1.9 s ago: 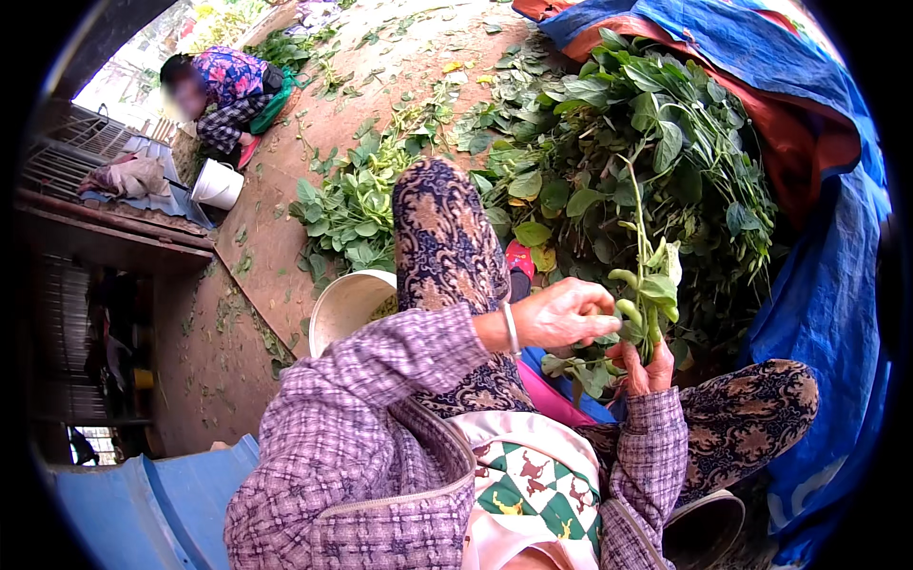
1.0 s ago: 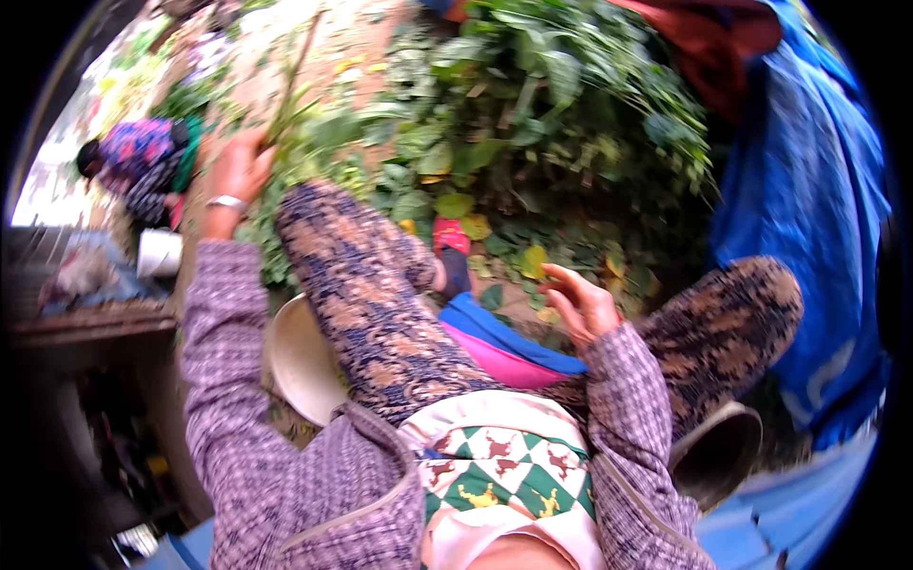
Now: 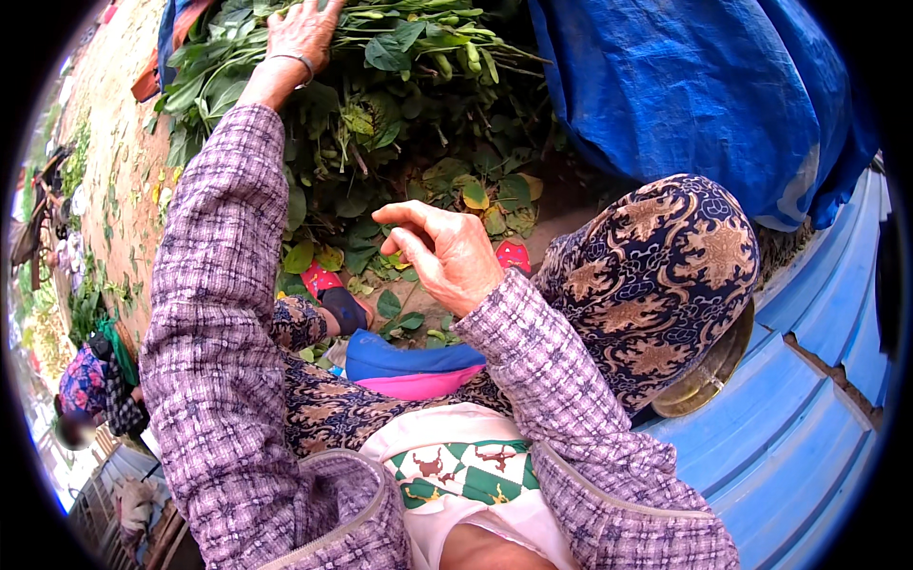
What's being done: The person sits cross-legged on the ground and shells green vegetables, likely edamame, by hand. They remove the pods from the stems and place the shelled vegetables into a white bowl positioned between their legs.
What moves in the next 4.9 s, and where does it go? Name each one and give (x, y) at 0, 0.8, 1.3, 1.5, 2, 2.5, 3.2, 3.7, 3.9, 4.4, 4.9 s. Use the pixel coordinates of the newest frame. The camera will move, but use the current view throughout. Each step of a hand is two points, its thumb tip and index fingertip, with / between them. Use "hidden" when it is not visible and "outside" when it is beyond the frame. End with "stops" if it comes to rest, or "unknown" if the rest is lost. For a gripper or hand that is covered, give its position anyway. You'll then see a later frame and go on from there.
soybean stalk with plump green pods: hidden (296, 122) (287, 96) (300, 86) (300, 82) (222, 143) (276, 183) (383, 201) (408, 223) (712, 280) (476, 315)
left hand: (323, 45)/outside (313, 145)/(266, 136) (250, 72)/(248, 60) (249, 36)/(240, 20) outside outside (382, 210)/(355, 199) (307, 154)/(317, 133) (335, 174)/(361, 148) (329, 176)/(349, 139) (408, 374)/(416, 332)
right hand: (402, 235)/(385, 217) (396, 247)/(383, 235) (396, 249)/(381, 233) (398, 247)/(382, 231) (393, 249)/(380, 234) (408, 254)/(394, 240) (396, 230)/(395, 190) (403, 226)/(398, 205) (439, 244)/(434, 222) (864, 416)/(876, 318) (491, 304)/(472, 289)

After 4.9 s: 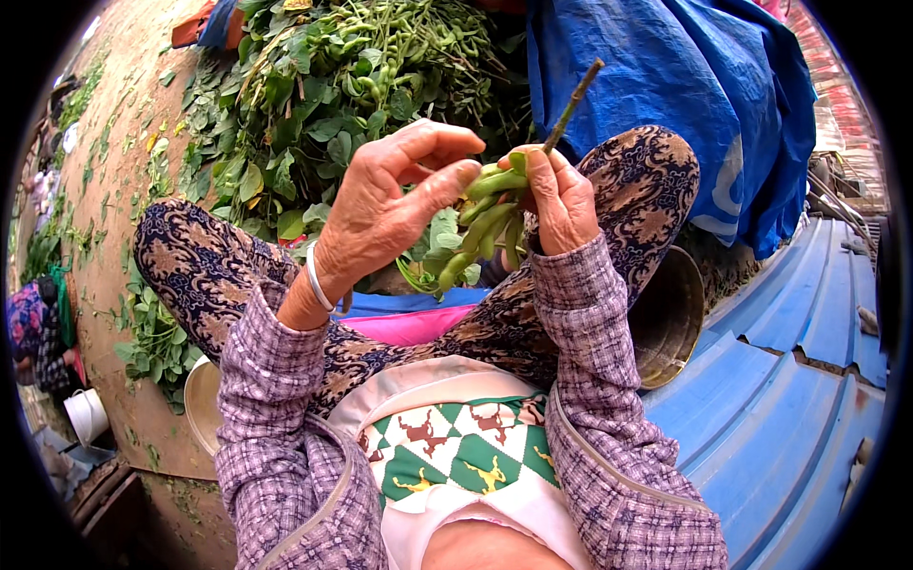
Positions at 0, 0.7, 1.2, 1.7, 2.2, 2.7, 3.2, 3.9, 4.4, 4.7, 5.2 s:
soybean stalk with plump green pods: (496, 204) (469, 211) (471, 208) (463, 245) (466, 251) (467, 255) (466, 240) (480, 244) (470, 243) (464, 245) (473, 248)
left hand: (476, 171)/(483, 147) (435, 203)/(439, 189) (442, 212)/(435, 214) (433, 215)/(453, 204) (437, 208)/(449, 209) (451, 224)/(457, 229) (450, 199)/(453, 207) (463, 217)/(463, 214) (447, 207)/(452, 215) (436, 199)/(445, 206) (457, 216)/(460, 218)
right hand: (532, 151)/(509, 158) (487, 175)/(480, 173) (481, 182)/(465, 184) (464, 227)/(450, 225) (456, 229)/(449, 231) (460, 238)/(441, 231) (462, 211)/(459, 225) (489, 204)/(470, 213) (472, 207)/(460, 216) (470, 213)/(457, 215) (477, 219)/(462, 220)

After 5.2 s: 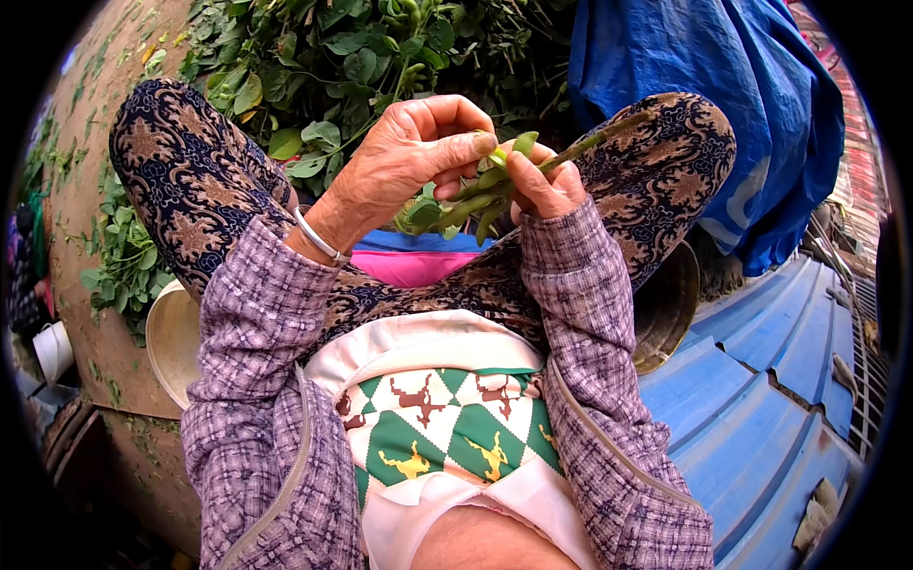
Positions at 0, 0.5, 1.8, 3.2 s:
soybean stalk with plump green pods: (495, 184) (503, 194) (477, 179) (507, 170)
left hand: (496, 139)/(496, 143) (511, 162)/(512, 153) (451, 150)/(461, 155) (483, 135)/(483, 138)
right hand: (511, 151)/(490, 151) (522, 149)/(495, 154) (489, 157)/(486, 148) (521, 143)/(511, 132)

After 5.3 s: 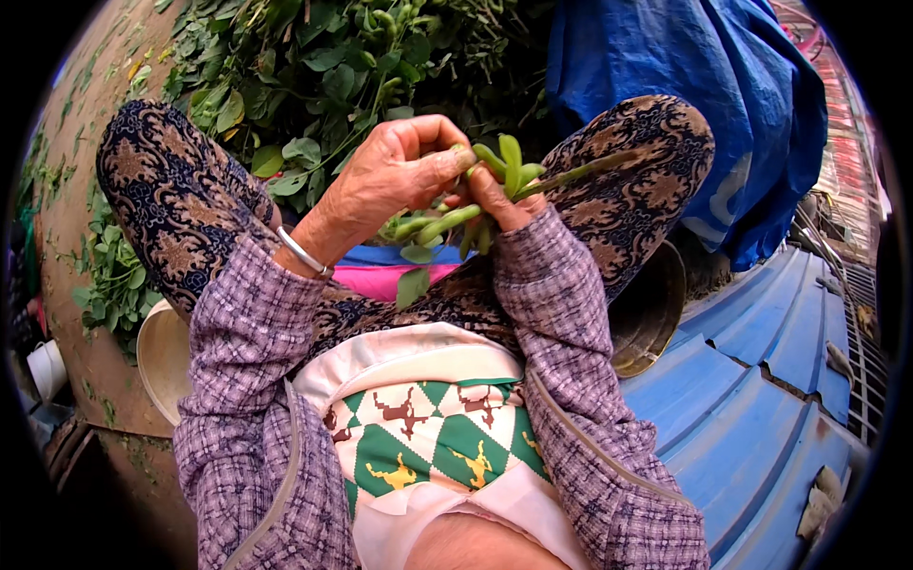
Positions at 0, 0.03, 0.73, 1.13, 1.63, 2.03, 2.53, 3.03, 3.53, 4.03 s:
soybean stalk with plump green pods: (492, 192) (492, 190) (511, 175) (499, 182) (486, 186) (479, 175) (490, 171) (485, 179) stops
left hand: (470, 152)/(467, 162) (471, 152)/(463, 164) (489, 187)/(486, 173) (478, 153)/(477, 153) (473, 162)/(479, 161) (432, 120)/(445, 131) (464, 150)/(464, 157) (444, 145)/(463, 146) stops
right hand: (471, 171)/(464, 175) (466, 173)/(462, 180) (496, 148)/(488, 149) (507, 145)/(489, 156) (487, 147)/(477, 153) (482, 161)/(479, 149) (504, 149)/(479, 136) (468, 175)/(470, 130) stops

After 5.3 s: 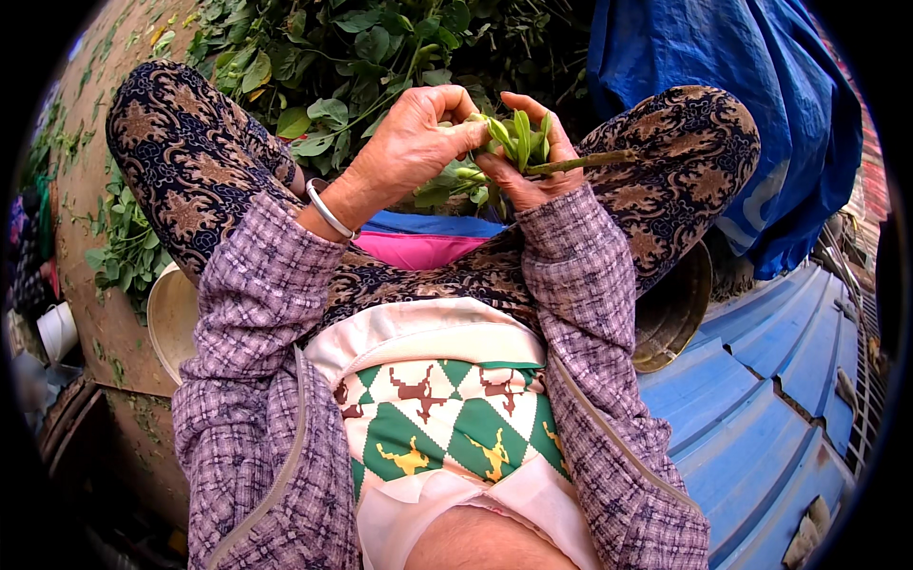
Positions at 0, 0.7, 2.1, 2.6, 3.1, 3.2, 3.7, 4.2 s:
soybean stalk with plump green pods: (514, 157) (523, 154) (527, 155) (514, 162) (524, 162) (518, 159) (517, 153) (534, 134)
left hand: (491, 126)/(476, 134) (505, 121)/(488, 127) (520, 145)/(513, 146) (477, 132)/(493, 130) (495, 138)/(518, 133) (490, 143)/(512, 137) (481, 104)/(498, 105) (489, 116)/(490, 120)
right hand: (475, 162)/(505, 101) (506, 134)/(531, 91) (515, 125)/(516, 89) (487, 173)/(491, 109) (512, 161)/(514, 116) (507, 160)/(507, 124) (513, 141)/(517, 88) (530, 123)/(540, 89)

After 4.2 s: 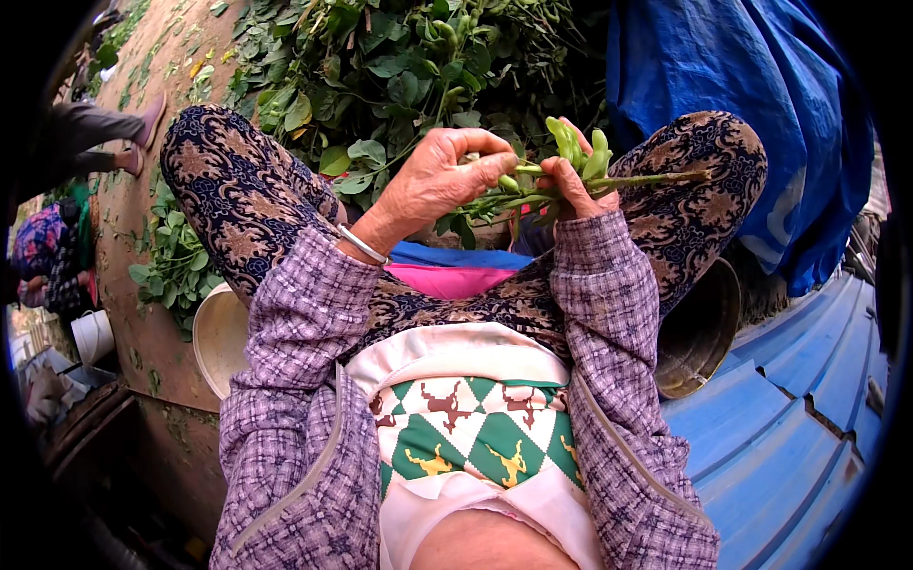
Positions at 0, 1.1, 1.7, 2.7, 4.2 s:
left hand: (513, 160)/(516, 163) (517, 160)/(529, 164) (528, 167)/(535, 171) (544, 171)/(541, 171) (511, 149)/(510, 165)
right hand: (553, 164)/(562, 129) (538, 186)/(547, 133) (544, 187)/(538, 133) (555, 174)/(559, 125) (530, 169)/(552, 125)

